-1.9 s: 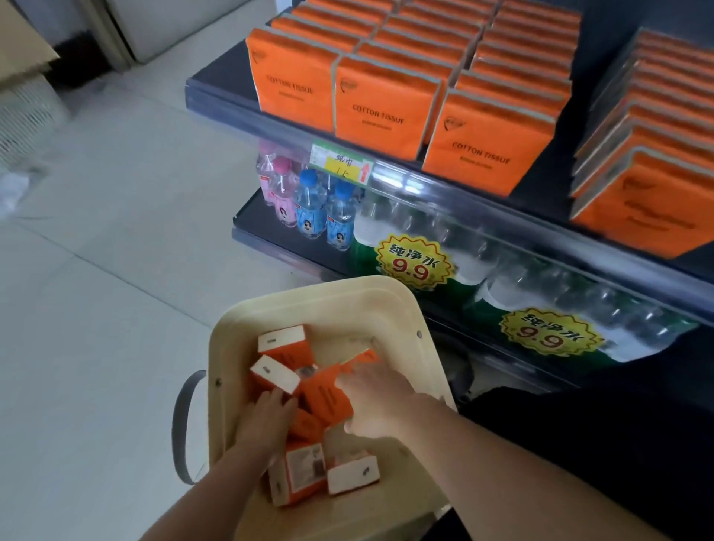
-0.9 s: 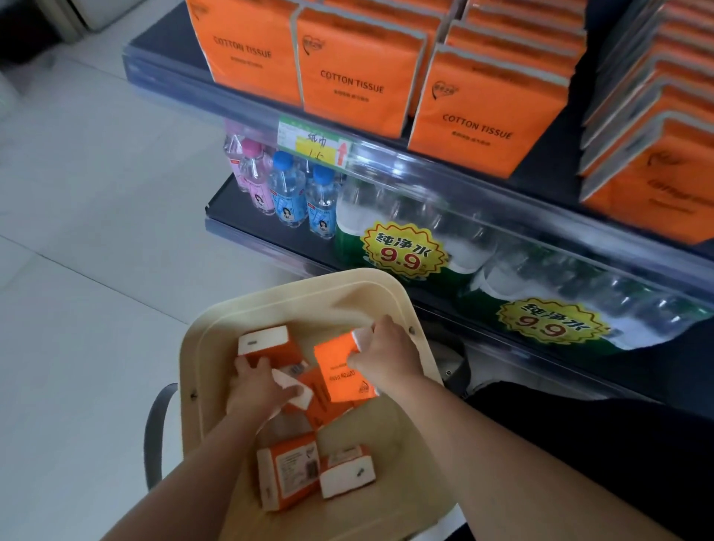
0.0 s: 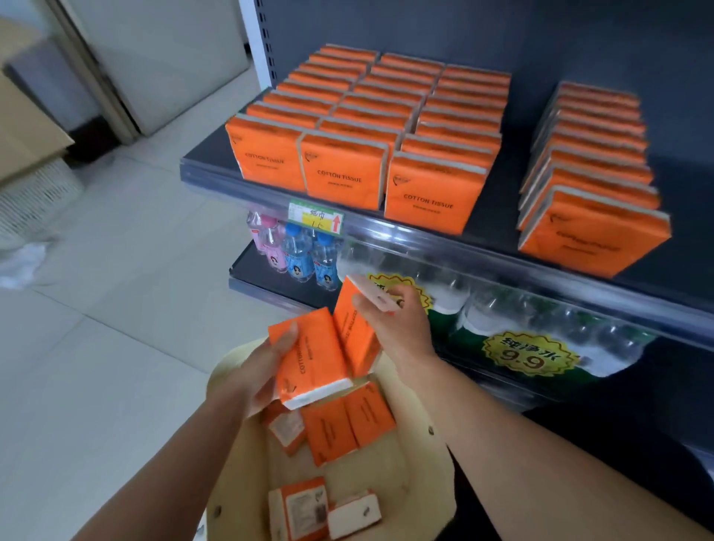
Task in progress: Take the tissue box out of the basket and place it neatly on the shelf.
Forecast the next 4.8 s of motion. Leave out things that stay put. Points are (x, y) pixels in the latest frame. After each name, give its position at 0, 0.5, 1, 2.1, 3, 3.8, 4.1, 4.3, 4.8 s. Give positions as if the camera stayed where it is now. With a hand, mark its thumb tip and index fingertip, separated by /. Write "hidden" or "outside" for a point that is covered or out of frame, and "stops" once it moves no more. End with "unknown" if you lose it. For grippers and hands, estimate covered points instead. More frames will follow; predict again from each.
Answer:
orange tissue pack: (359, 325) (463, 246) (679, 108) (658, 148) (676, 108) stops
orange tissue pack: (309, 357) (406, 304) (646, 164) outside (662, 145) (676, 142) stops
left hand: (304, 329)/(313, 338) (406, 338)/(410, 294) (690, 181)/(659, 152) (711, 84)/outside (651, 120)/(661, 91) (615, 164)/(593, 157) (379, 299)/(381, 285) (323, 372)/(324, 353) (283, 397)/(283, 372)
right hand: (354, 296)/(379, 287) (471, 202)/(491, 187) outside (707, 132)/outside (687, 158)/(691, 138) (671, 210)/(673, 178) (429, 319)/(419, 288) (354, 371)/(350, 342) (358, 400)/(356, 386)

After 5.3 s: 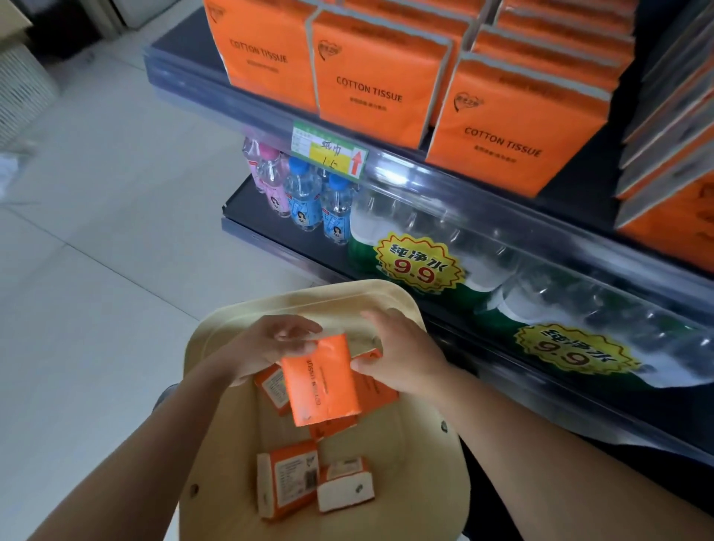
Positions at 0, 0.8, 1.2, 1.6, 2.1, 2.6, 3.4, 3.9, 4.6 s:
orange tissue pack: (320, 380) (376, 363) (378, 304) (646, 173) outside outside outside stops
orange tissue pack: (332, 426) (341, 412) (333, 359) (543, 344) hidden outside outside outside outside
left hand: (318, 348)/(322, 332) (331, 413)/(327, 386) (319, 350)/(320, 335) (535, 344)/(468, 260) outside outside outside outside (357, 487)/(343, 453)
right hand: (349, 359)/(357, 310) (380, 348)/(381, 320) (380, 286)/(401, 269) outside outside outside outside outside (387, 403)/(384, 391)

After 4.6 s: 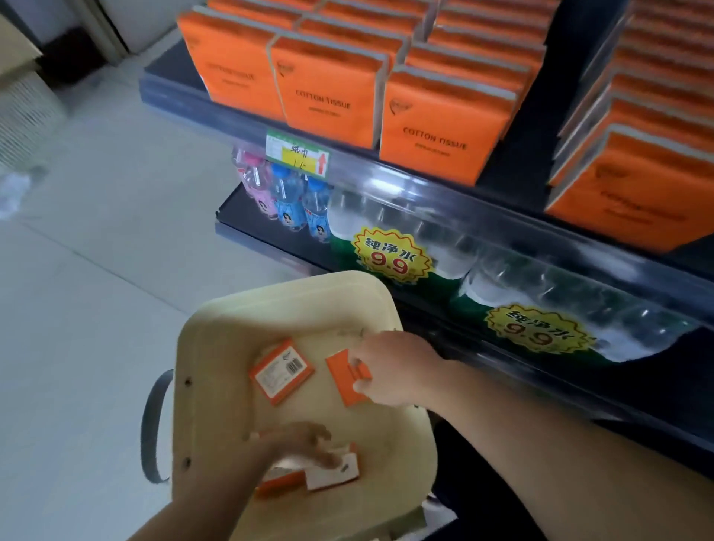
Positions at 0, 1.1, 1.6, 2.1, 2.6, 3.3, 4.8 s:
orange tissue pack: (331, 469) (339, 342) (348, 314) (379, 315) (483, 219) outside outside
orange tissue pack: (279, 480) (282, 453) (319, 378) (320, 321) (465, 320) hidden outside
left hand: (339, 464)/(328, 436) (288, 412)/(289, 400) (296, 402)/(309, 369) (312, 346)/(291, 323) (412, 334)/(416, 218) outside outside
right hand: (355, 377)/(354, 368) (339, 345)/(355, 314) (348, 311)/(365, 284) (374, 298)/(391, 290) (497, 238)/(527, 185) outside outside

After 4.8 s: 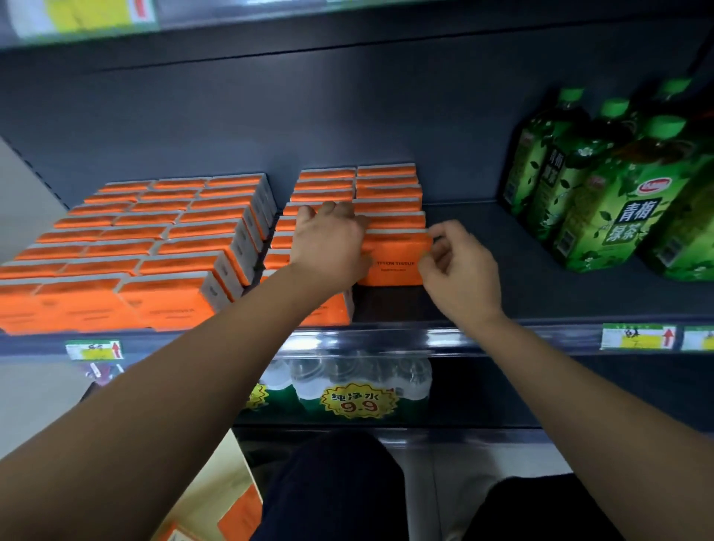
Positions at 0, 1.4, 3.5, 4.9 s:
orange tissue pack: (176, 533) outside (172, 464) (308, 244)
orange tissue pack: (241, 515) (241, 515) (235, 535) (275, 379)
left hand: (371, 254)/(362, 229) outside/(162, 533) (221, 531)/(233, 522) (217, 372)/(257, 329)
right hand: (423, 251)/(425, 235) (194, 522)/(199, 506) (177, 464)/(179, 432) (354, 252)/(371, 227)

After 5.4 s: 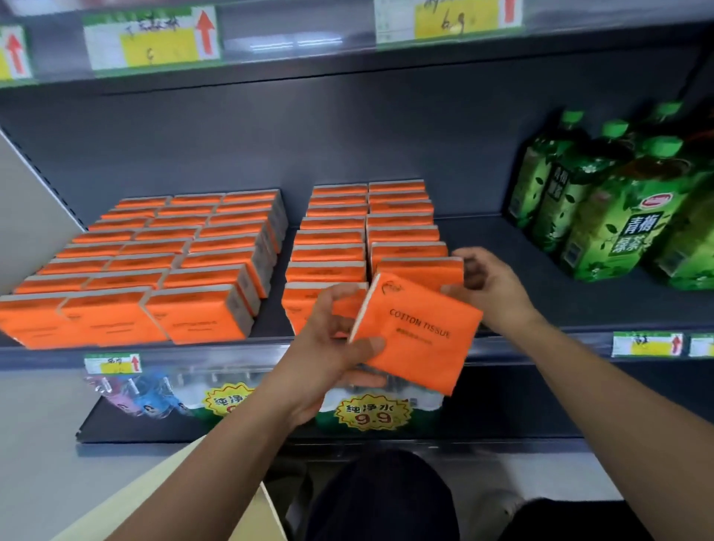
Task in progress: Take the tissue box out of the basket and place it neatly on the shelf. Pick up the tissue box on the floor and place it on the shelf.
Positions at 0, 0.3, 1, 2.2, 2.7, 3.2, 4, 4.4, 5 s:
orange tissue pack: (416, 332) (437, 343) (426, 300) (409, 306) hidden hidden hidden hidden hidden
orange tissue pack: hidden hidden hidden hidden outside outside (630, 516) (667, 507) outside
left hand: (384, 344)/(370, 294) (390, 358)/(403, 317) (396, 313)/(400, 275) (516, 366)/(541, 316) (637, 537)/(643, 522) outside (609, 521)/(606, 499) (644, 514)/(640, 489) (683, 348)/(666, 315)
right hand: (440, 290)/(447, 261) (432, 288)/(444, 267) (443, 290)/(444, 263) (558, 335)/(564, 298) outside outside outside outside (702, 403)/outside

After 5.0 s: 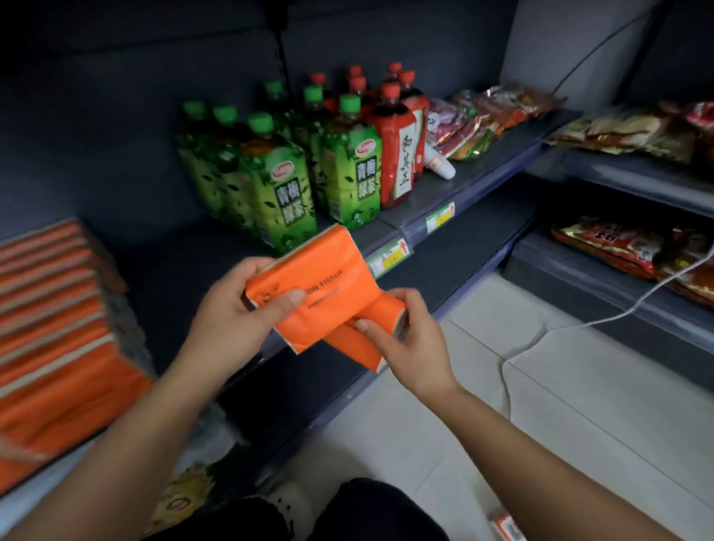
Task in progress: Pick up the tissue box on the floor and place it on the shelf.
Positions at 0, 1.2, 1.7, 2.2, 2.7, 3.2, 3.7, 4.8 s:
orange tissue pack: (314, 287) (134, 211) (123, 202) (118, 202) (111, 193) (111, 193) hidden hidden
orange tissue pack: (366, 330) (152, 252) (133, 237) (133, 237) (148, 230) (130, 235) hidden hidden
orange tissue pack: (508, 527) (508, 527) (508, 527) (508, 527) (508, 527) (508, 527) (508, 527) (534, 476)
left hand: (310, 296)/(295, 273) (120, 228)/(111, 204) (103, 203)/(105, 202) (99, 208)/(102, 205) (163, 214)/(162, 206) (351, 294)/(345, 282) (501, 406)/(505, 393) (480, 463)/(476, 450)
right hand: (358, 323)/(383, 302) (177, 249)/(181, 216) (155, 228)/(155, 198) (161, 231)/(159, 221) (195, 260)/(189, 235) (390, 324)/(386, 298) (515, 433)/(512, 410) (537, 480)/(543, 475)

